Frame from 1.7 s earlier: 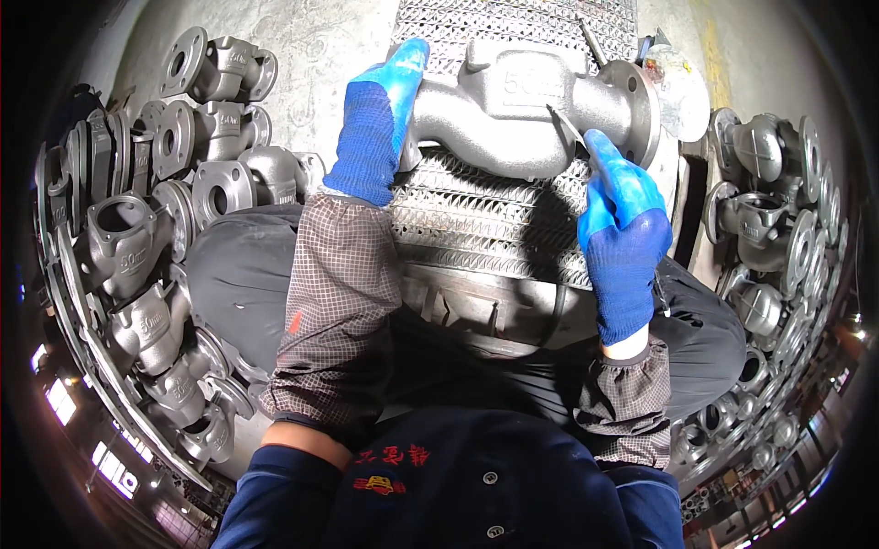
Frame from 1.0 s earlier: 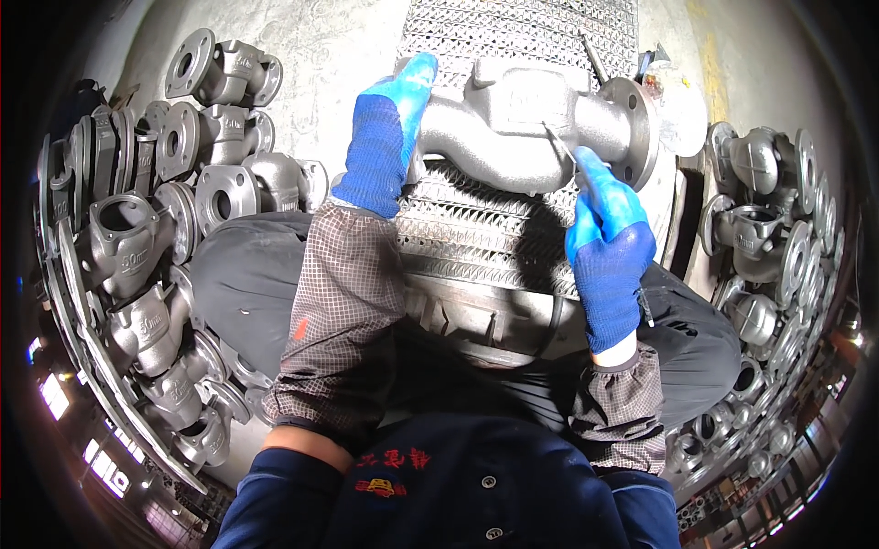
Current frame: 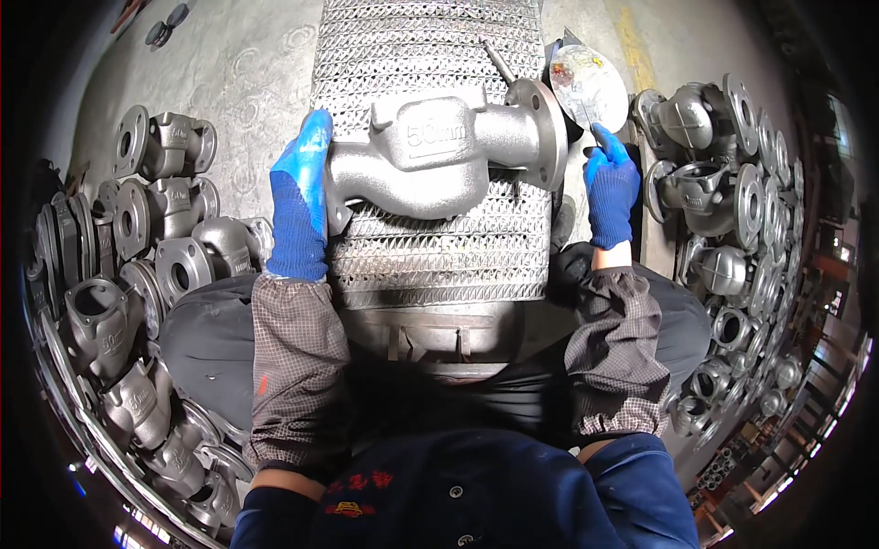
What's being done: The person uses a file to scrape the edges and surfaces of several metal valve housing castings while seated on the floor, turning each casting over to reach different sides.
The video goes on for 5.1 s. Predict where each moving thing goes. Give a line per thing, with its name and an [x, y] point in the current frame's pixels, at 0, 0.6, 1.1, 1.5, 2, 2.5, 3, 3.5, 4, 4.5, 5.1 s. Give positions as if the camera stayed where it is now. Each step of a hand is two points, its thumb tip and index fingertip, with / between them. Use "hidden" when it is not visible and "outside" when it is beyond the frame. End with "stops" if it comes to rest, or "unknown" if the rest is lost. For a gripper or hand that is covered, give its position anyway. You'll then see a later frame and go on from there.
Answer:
silver flanged valve housing casting: [431, 154] [433, 153] [435, 152] [440, 149] [438, 145] [426, 147] [435, 154] [409, 181] stops
thin metal file: [596, 121] [578, 126] [572, 125] [585, 132] [511, 122] [516, 103] [519, 104] [459, 153] [458, 153] [463, 160] [471, 160]
left hand: [316, 123]/[337, 127] [313, 124]/[332, 126] [320, 123]/[338, 127] [322, 113]/[337, 126] [330, 108]/[339, 123] [328, 113]/[339, 117] [370, 87]/[384, 76] [368, 121]/[388, 104] [363, 149]/[386, 124] [362, 158]/[388, 128] [360, 169]/[389, 134]
right hand: [599, 153]/[596, 133] [584, 151]/[583, 132] [574, 156]/[578, 127] [586, 161]/[584, 138] [544, 180]/[527, 132] [564, 129]/[522, 95] [545, 128]/[525, 90] [518, 182]/[480, 148] [522, 165]/[479, 140] [530, 171]/[482, 148] [527, 175]/[487, 153]

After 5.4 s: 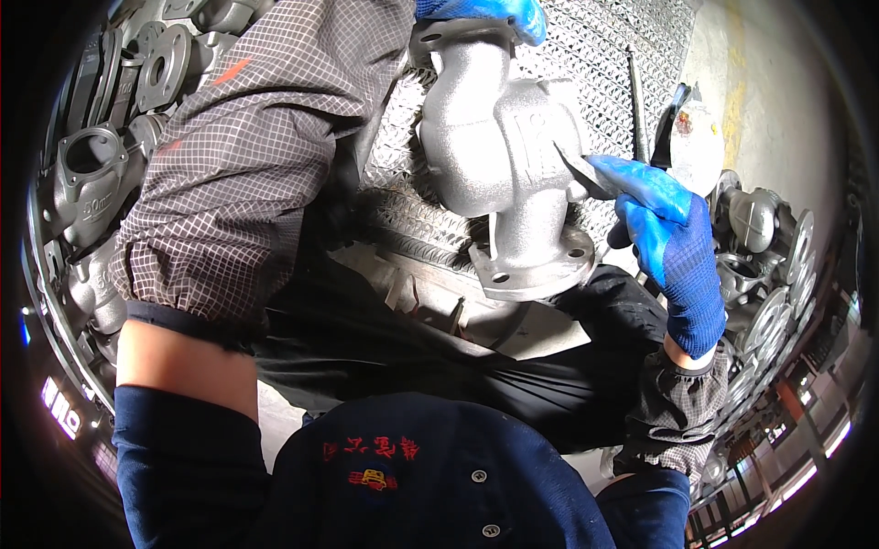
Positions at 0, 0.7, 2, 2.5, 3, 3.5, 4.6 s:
silver flanged valve housing casting: [504, 148] [501, 148] [505, 149] [499, 149] [518, 246] [514, 243] [518, 237]
thin metal file: [578, 163] [578, 162] [588, 159] [652, 175] [607, 227] [575, 249] [577, 235]
left hand: [461, 114]/[511, 91] [450, 122]/[507, 93] [442, 131]/[514, 98] [436, 67]/[512, 42] [474, 170]/[474, 144] [467, 172]/[481, 154] [470, 156]/[479, 140]
right hand: [634, 207]/[601, 164] [633, 201]/[601, 157] [636, 206]/[614, 161] [655, 224]/[664, 175] [612, 274]/[622, 237] [586, 298]/[596, 263] [595, 281]/[599, 249]

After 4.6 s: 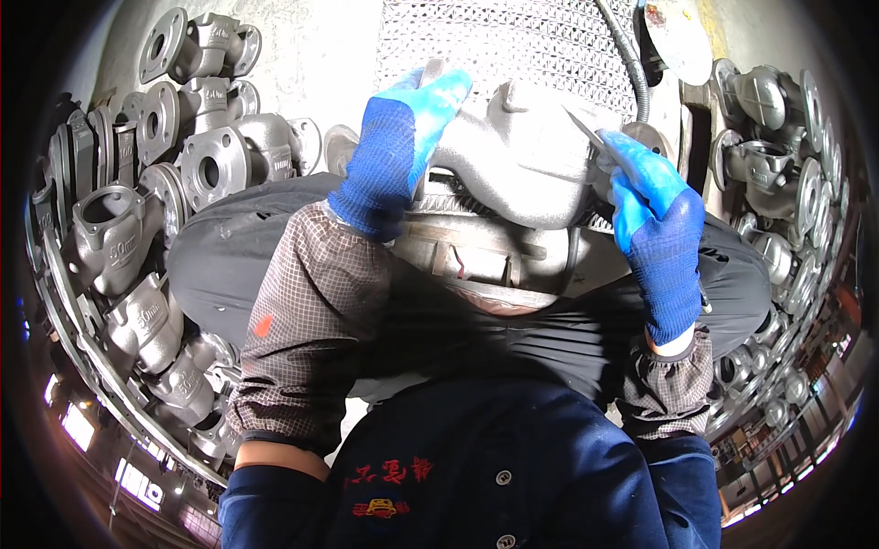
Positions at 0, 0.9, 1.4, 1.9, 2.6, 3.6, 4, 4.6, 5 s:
silver flanged valve housing casting: [533, 154] [526, 138] [516, 107] stops
thin metal file: [589, 133] [681, 129] [591, 104] [587, 96] [586, 93] [581, 95] stops
left hand: [456, 86]/[464, 77] [442, 54]/[433, 41] [433, 12]/outside [433, 14]/outside [443, 10]/outside [418, 15]/[424, 1] [443, 23]/outside [425, 20]/outside [440, 20]/outside
right hand: [624, 176]/[615, 139] [671, 158]/[675, 136] [640, 139]/[620, 95] [642, 131]/[616, 94] [635, 125]/[615, 84] stops

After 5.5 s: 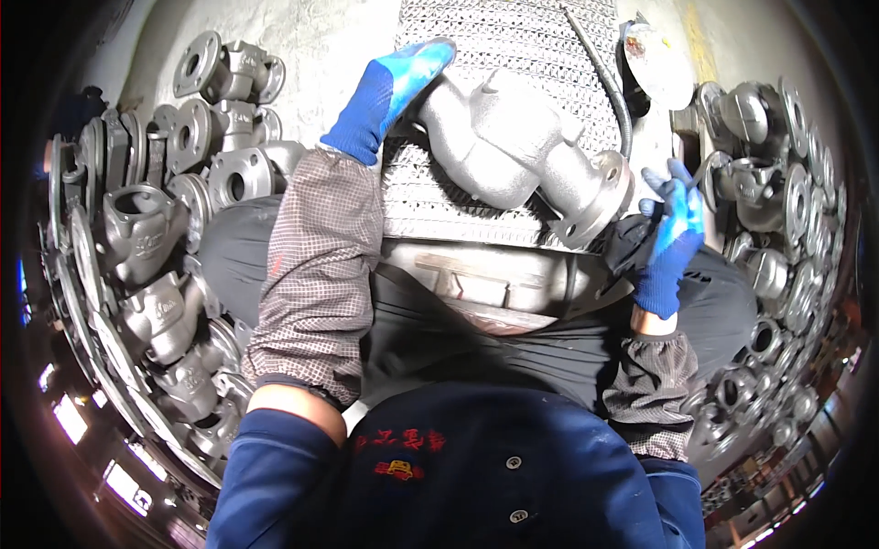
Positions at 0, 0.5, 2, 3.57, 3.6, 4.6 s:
silver flanged valve housing casting: [508, 141] [457, 152] [408, 183] [444, 104] [440, 106] [441, 149]
thin metal file: [674, 154] [537, 260] [566, 246] [532, 203] [531, 204] [610, 144]
left hand: [454, 59]/[445, 47] [388, 83]/[350, 50] [306, 186]/[272, 135] [363, 58]/[325, 16] [347, 57]/[314, 27] [344, 96]/[353, 24]
right hand: [665, 179]/[658, 159] [588, 154]/[564, 144] [596, 166]/[567, 152] [550, 142]/[542, 137] [547, 141]/[539, 134] [655, 119]/[610, 82]

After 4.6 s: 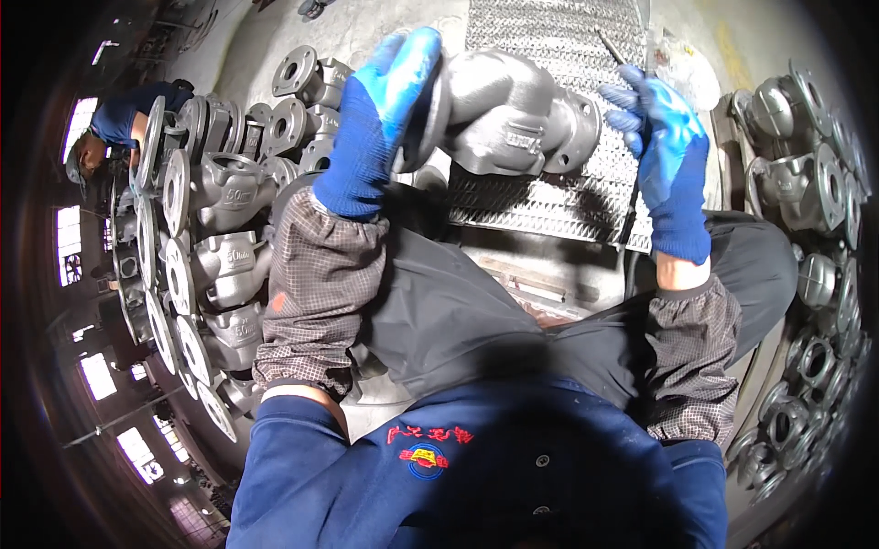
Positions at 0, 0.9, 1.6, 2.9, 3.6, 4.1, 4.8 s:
silver flanged valve housing casting: [497, 114] [561, 106] [797, 284] hidden hidden hidden hidden
thin metal file: [632, 117] [674, 229] hidden hidden hidden [587, 44] [430, 192]
silver flanged valve housing casting: [346, 134] [346, 134] [346, 134] [346, 134] [310, 183] [338, 128] [347, 151]
left hand: [429, 71]/[435, 26] [496, 82]/[499, 64] [810, 238]/[797, 240] [727, 251]/[713, 247] [328, 134]/[314, 131] [364, 149]/[358, 140] [334, 108]/[332, 118]
right hand: [660, 87]/[624, 69] [620, 67]/[602, 45] [832, 302]/[832, 285] [804, 341]/[807, 345] unknown

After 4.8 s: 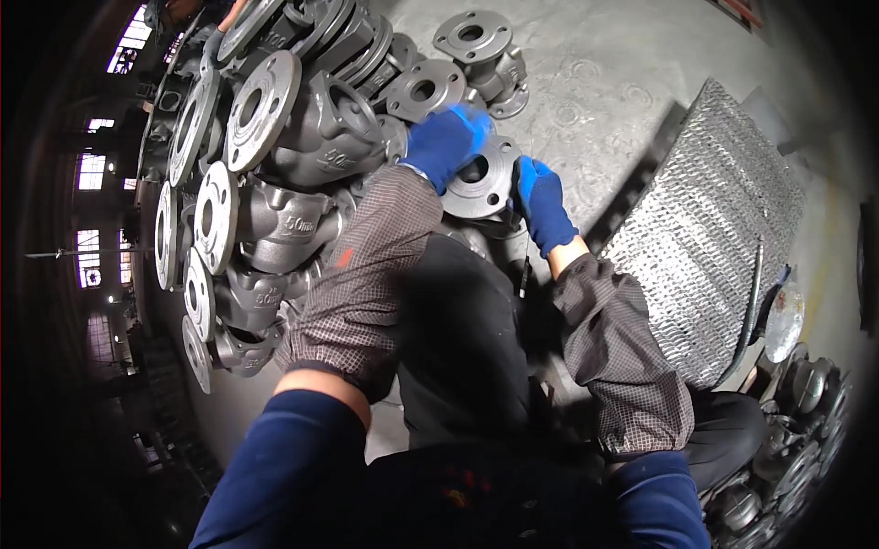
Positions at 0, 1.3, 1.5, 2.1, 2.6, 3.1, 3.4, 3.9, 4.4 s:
thin metal file: [525, 268] [699, 330] [747, 338] [765, 337] [721, 401] [689, 411] [685, 400] [684, 395] [686, 402]
silver flanged valve housing casting: [483, 192] [625, 256] [681, 317] [683, 333] [684, 339] [681, 355] [681, 354] [679, 363] [683, 363]
left hand: [489, 121]/[477, 125] [617, 140]/[595, 150] [704, 229]/[661, 249] [640, 468]/[670, 453] [711, 255]/[707, 235] [712, 277]/[709, 249] [714, 269]/[710, 237] [709, 282]/[704, 249] [711, 287]/[709, 251]
right hand: [518, 161]/[509, 170] [692, 317]/[711, 271] [739, 352]/[724, 350] [746, 368]/[764, 340] [723, 424]/[744, 403] [702, 437]/[705, 405] [695, 420]/[699, 397] [701, 420]/[705, 397] [708, 424]/[704, 400]

